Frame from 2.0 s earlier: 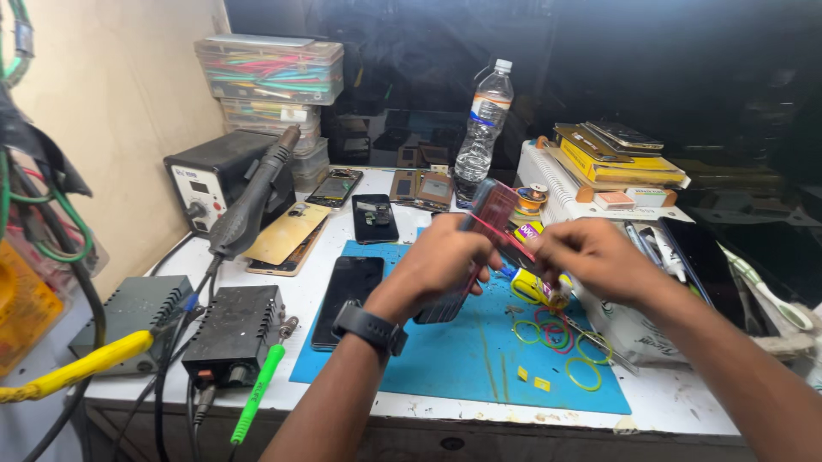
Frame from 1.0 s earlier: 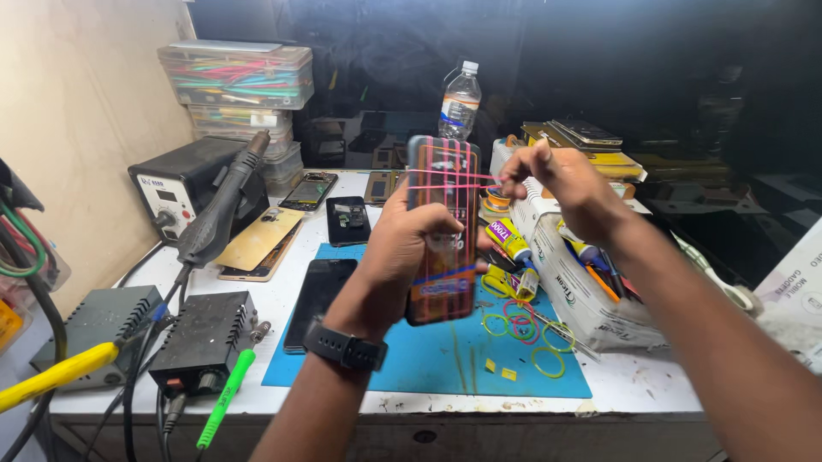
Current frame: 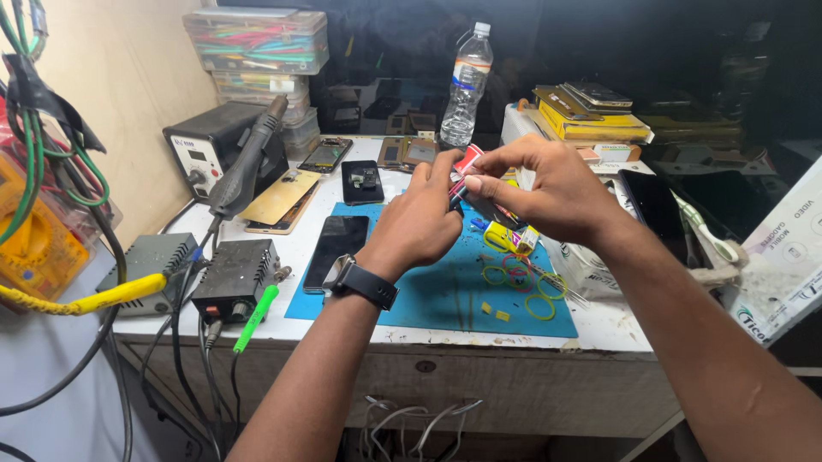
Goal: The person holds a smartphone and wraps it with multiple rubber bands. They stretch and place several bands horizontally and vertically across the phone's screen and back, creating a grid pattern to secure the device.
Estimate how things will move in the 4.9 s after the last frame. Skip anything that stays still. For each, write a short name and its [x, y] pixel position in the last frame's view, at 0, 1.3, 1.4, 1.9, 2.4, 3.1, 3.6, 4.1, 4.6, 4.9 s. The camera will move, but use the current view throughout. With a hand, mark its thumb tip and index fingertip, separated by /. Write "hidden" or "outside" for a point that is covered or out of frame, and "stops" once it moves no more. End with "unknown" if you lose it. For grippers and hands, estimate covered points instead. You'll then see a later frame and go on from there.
smartphone with printed screen film: [465, 195] [438, 194] [437, 192] [440, 200] [438, 202] [436, 207] [407, 191] [461, 162] [460, 227] [413, 197]
left hand: [447, 210]/[452, 147] [399, 141]/[459, 152] [396, 142]/[457, 153] [404, 147]/[462, 161] [404, 149]/[464, 162] [404, 154]/[462, 173] [349, 165]/[411, 161] [362, 151]/[436, 155] [454, 162]/[494, 200] [367, 146]/[421, 164]
right hand: [477, 190]/[476, 175] [474, 158]/[466, 149] [471, 165]/[461, 154] [475, 168]/[462, 170] [477, 170]/[465, 170] [473, 176]/[463, 181] [466, 179]/[449, 197] [511, 159]/[494, 163] [487, 164]/[477, 176] [512, 155]/[504, 156]

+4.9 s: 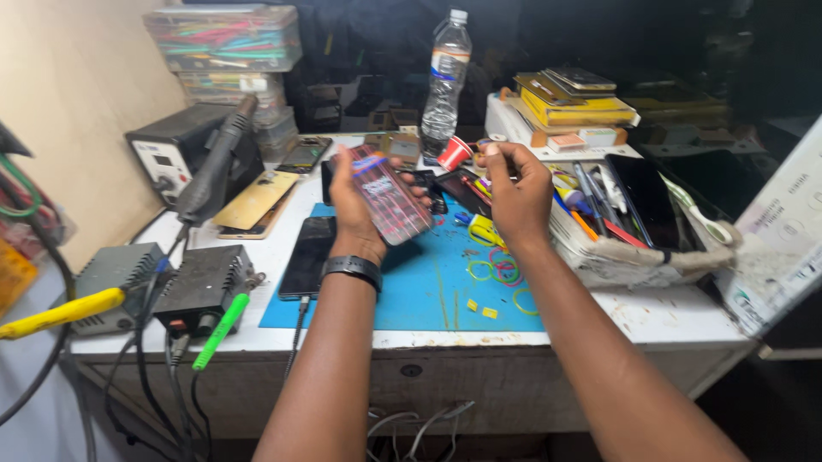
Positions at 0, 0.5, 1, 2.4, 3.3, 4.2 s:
smartphone with printed screen film: [388, 196] [386, 197] [385, 198] [435, 189] [434, 171] [437, 145]
pink rubber band: [506, 272] [506, 272] [501, 273] [531, 96] [468, 120] [444, 114]
left hand: [336, 145]/[395, 161] [327, 147]/[393, 165] [329, 148]/[397, 166] [431, 157]/[478, 161] [437, 142]/[456, 113] [435, 174]/[426, 107]
right hand: [486, 149]/[480, 150] [521, 293]/[508, 280] [502, 292]/[498, 278] [494, 124]/[527, 36] [597, 66]/[563, 104] [512, 55]/[462, 124]

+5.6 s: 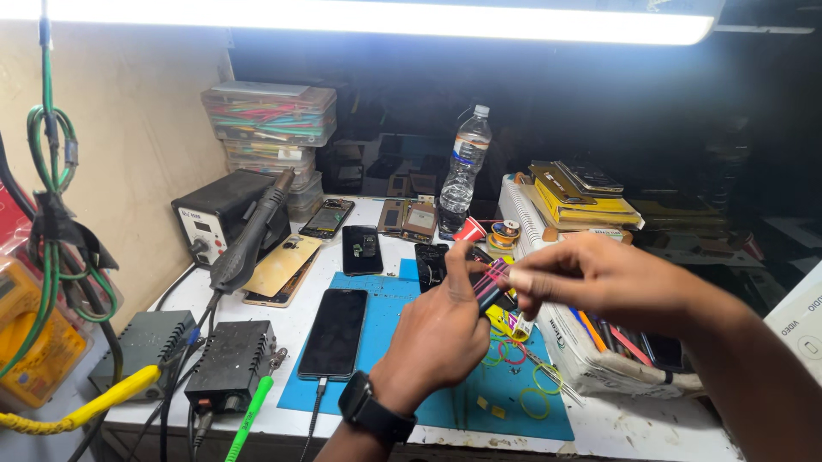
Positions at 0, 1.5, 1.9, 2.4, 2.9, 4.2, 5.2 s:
smartphone with printed screen film: [489, 286] [365, 252] [378, 246] [440, 275] [434, 246] [460, 286] [371, 258]
left hand: [474, 314]/[464, 242] [319, 248]/[358, 224] [346, 222]/[374, 220] [435, 237]/[443, 251] [374, 220]/[418, 223] [454, 232]/[490, 266] [322, 244]/[355, 235]
right hand: [524, 270]/[511, 283] [516, 221]/[521, 220] [555, 209]/[554, 210] [445, 269]/[451, 258] [460, 254]/[464, 248] [495, 225]/[487, 230] [440, 286]/[438, 275]

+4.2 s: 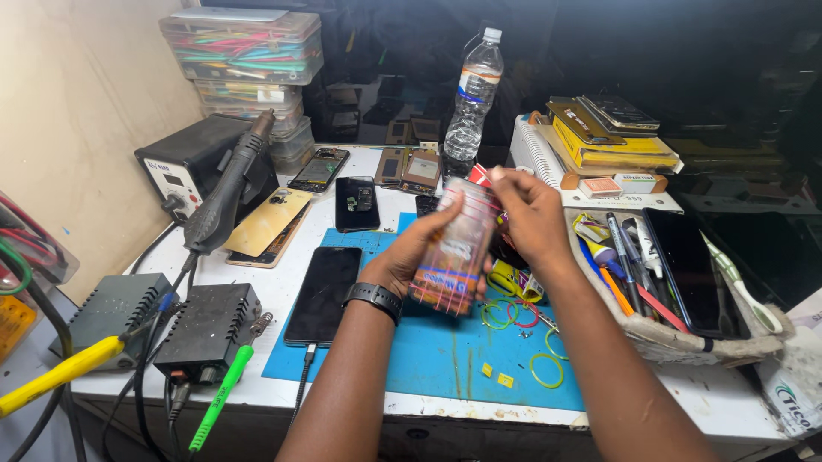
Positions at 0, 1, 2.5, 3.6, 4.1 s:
smartphone with printed screen film: [456, 248] [354, 217] [346, 219] [347, 217] [340, 221]
left hand: [449, 184]/[492, 224] [294, 202]/[334, 191] [288, 207]/[334, 196] [294, 198]/[337, 190] [285, 204]/[332, 196]
right hand: [499, 174]/[489, 181] [434, 247]/[433, 234] [449, 206]/[458, 206] [406, 249]/[457, 239] [432, 193]/[440, 209]

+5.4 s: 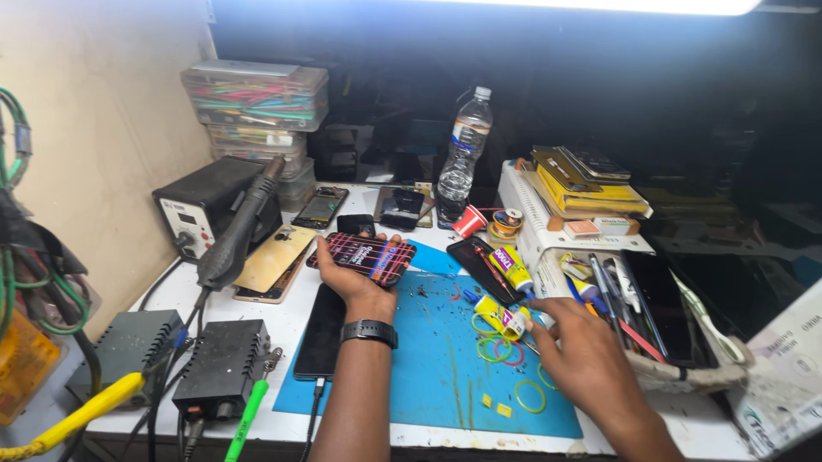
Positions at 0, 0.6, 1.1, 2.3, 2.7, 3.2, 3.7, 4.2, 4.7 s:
smartphone with printed screen film: [365, 257] [367, 253] [366, 255] [367, 254] [373, 252] [374, 252] [381, 250] [399, 245] [441, 266]
yellow rubber band: [547, 375] [547, 375] [547, 375] [547, 375] [547, 375] [547, 375] [557, 370] [504, 282] [467, 247]
crumpled yellow glue tube: [500, 316] [496, 320] [513, 247] [456, 293] stops
red rubber band: [509, 352] [509, 352] [509, 352] [509, 352] [472, 364] [476, 366] stops
left hand: [315, 241]/[357, 233] [317, 237]/[359, 231] [317, 240]/[359, 233] [321, 240]/[360, 232] [321, 228]/[365, 223] [329, 224]/[371, 224] [335, 222]/[382, 223] [361, 208]/[414, 214] [431, 215]/[473, 250]
right hand: [527, 323]/[535, 301] [501, 343]/[511, 314] [522, 275]/[517, 260] [490, 263]/[496, 269] [477, 357]/[479, 348] [418, 390]/[418, 379] [566, 399]/[551, 376] [519, 276]/[525, 281] [479, 236]/[473, 248]

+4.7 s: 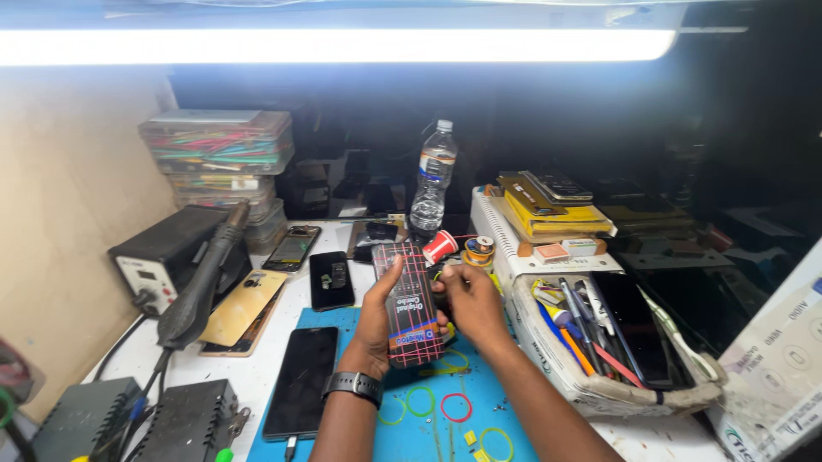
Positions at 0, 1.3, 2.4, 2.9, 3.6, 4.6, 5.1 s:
smartphone with printed screen film: [408, 304] [380, 287] [453, 301] [445, 311] [429, 280] [429, 287] [404, 271]
yellow rubber band: [437, 280] [472, 273] [475, 280] [464, 289] [425, 299] [441, 301] [500, 244]
left hand: [393, 254]/[439, 285] [348, 257]/[394, 254] [363, 255]/[438, 259] [446, 331]/[462, 308] [431, 307]/[442, 285] [430, 312]/[450, 283] [393, 296]/[434, 243]
right hand: [446, 268]/[443, 279] [461, 290]/[457, 245] [474, 310]/[462, 274] [464, 303]/[489, 302] [448, 310]/[441, 325] [501, 307]/[488, 320] [678, 182]/[608, 224]

